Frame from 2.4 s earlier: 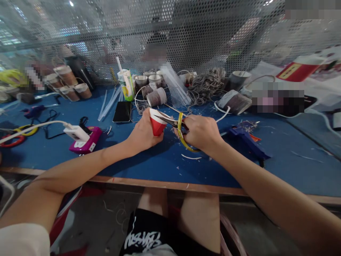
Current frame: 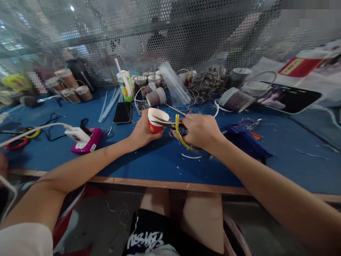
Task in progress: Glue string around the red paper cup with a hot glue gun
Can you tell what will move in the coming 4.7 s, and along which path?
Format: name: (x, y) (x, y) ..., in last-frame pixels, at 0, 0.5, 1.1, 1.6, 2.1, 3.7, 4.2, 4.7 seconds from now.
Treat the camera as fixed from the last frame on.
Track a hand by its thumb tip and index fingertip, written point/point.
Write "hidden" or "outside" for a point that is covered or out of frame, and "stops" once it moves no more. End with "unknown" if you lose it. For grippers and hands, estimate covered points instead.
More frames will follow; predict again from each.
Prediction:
scissors with yellow and red handles: (176, 126) (176, 126) (175, 126) (175, 127) (175, 127) (193, 112) (198, 110) hidden
left hand: (161, 131)/(154, 113) (161, 130)/(153, 113) (161, 130)/(154, 113) (161, 130)/(153, 113) (161, 130)/(153, 112) (164, 130)/(160, 112) (162, 127)/(159, 113) (161, 126)/(160, 109)
right hand: (175, 129)/(182, 126) (177, 129)/(182, 127) (177, 129)/(180, 127) (178, 130)/(181, 129) (181, 130)/(180, 129) (177, 111)/(182, 111) (183, 103)/(188, 116) unknown

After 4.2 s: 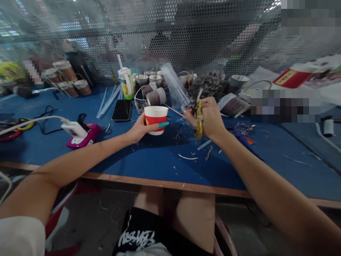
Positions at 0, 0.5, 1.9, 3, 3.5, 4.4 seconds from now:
red paper cup: (156, 120) (157, 119) (157, 119) (149, 112) (156, 119) (157, 121)
scissors with yellow and red handles: (198, 112) hidden (185, 104) (221, 94) (182, 117) (177, 122)
left hand: (161, 126)/(159, 113) (161, 126)/(160, 109) (160, 127)/(163, 112) (153, 115)/(153, 108) (163, 128)/(153, 110) (163, 135)/(159, 113)

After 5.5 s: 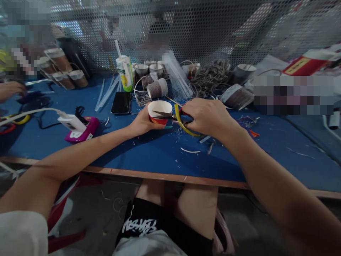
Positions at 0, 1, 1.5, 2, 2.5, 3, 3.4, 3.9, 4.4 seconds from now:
red paper cup: (160, 114) (160, 113) (160, 113) (161, 113) (162, 114) (162, 117) (163, 121) stops
scissors with yellow and red handles: (176, 116) (177, 116) (177, 116) (173, 117) (198, 104) (203, 101) (200, 101) (187, 111) (186, 111)
right hand: (185, 118)/(184, 116) (179, 120)/(186, 118) (183, 120)/(187, 119) (176, 123)/(182, 118) (187, 96)/(203, 107) (188, 92)/(201, 108) (184, 98)/(201, 106) (190, 116)/(191, 114) (186, 115)/(193, 115)

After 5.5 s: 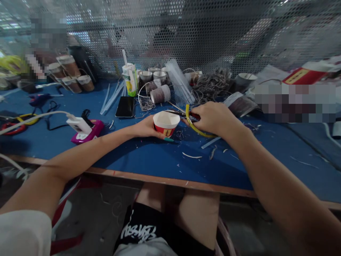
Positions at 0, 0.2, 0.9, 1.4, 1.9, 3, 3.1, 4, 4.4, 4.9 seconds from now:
right hand: (186, 120)/(192, 120) (186, 119)/(193, 119) (190, 117)/(189, 117) (189, 115)/(189, 114) (189, 118)/(196, 118) (187, 121)/(196, 120) (185, 121)/(196, 120) (187, 120)/(192, 120) (187, 120)/(194, 119) (195, 120)/(194, 120)

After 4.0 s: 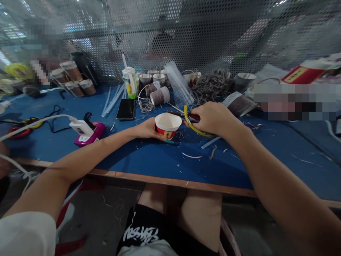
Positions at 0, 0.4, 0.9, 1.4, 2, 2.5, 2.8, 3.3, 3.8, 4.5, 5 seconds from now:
scissors with yellow and red handles: (187, 117) (189, 117) (187, 117) (186, 116) (185, 115) (184, 114) (194, 111) (194, 112) (189, 116) stops
left hand: (167, 142)/(174, 124) (168, 142)/(175, 123) (168, 143)/(175, 123) (167, 142)/(174, 124) (167, 143)/(174, 124) (167, 142)/(174, 123) (167, 142)/(174, 120) (167, 141)/(169, 107) (168, 141)/(171, 113) (169, 142)/(173, 123) (167, 143)/(175, 124)
right hand: (186, 121)/(192, 120) (186, 121)/(194, 120) (195, 120)/(193, 121) (192, 120)/(190, 119) (190, 118)/(191, 118) (189, 116)/(191, 115) (186, 112)/(196, 115) (186, 113)/(195, 114) (186, 119)/(192, 119) (196, 121)/(195, 120) (193, 120)/(194, 121)

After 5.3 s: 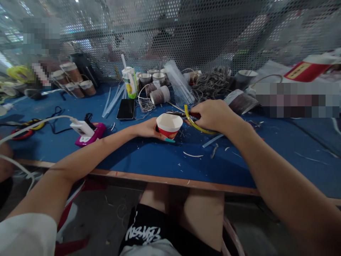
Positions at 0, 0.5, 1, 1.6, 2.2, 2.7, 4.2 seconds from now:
scissors with yellow and red handles: (188, 116) (187, 115) (186, 117) (185, 117) (197, 107) (189, 119) (186, 118)
left hand: (167, 142)/(176, 125) (167, 142)/(178, 123) (172, 145)/(173, 118) (168, 145)/(177, 121) (166, 147)/(177, 116) (171, 147)/(175, 121) (169, 147)/(175, 125)
right hand: (191, 119)/(191, 118) (193, 118)/(192, 117) (192, 119)/(193, 117) (191, 118)/(190, 116) (193, 111)/(198, 114) (191, 123)/(197, 119) (192, 121)/(193, 121)

